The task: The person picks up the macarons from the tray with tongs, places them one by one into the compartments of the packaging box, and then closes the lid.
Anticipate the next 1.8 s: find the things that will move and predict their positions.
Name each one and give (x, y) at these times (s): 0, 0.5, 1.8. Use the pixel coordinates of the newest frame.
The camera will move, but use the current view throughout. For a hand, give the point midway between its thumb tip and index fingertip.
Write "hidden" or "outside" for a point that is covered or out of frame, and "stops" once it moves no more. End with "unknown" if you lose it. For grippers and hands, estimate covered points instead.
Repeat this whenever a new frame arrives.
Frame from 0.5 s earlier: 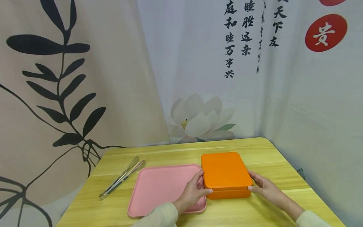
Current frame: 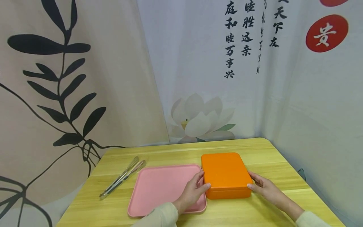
left hand: (204, 176) (204, 177) (202, 164)
right hand: (244, 177) (243, 179) (235, 164)

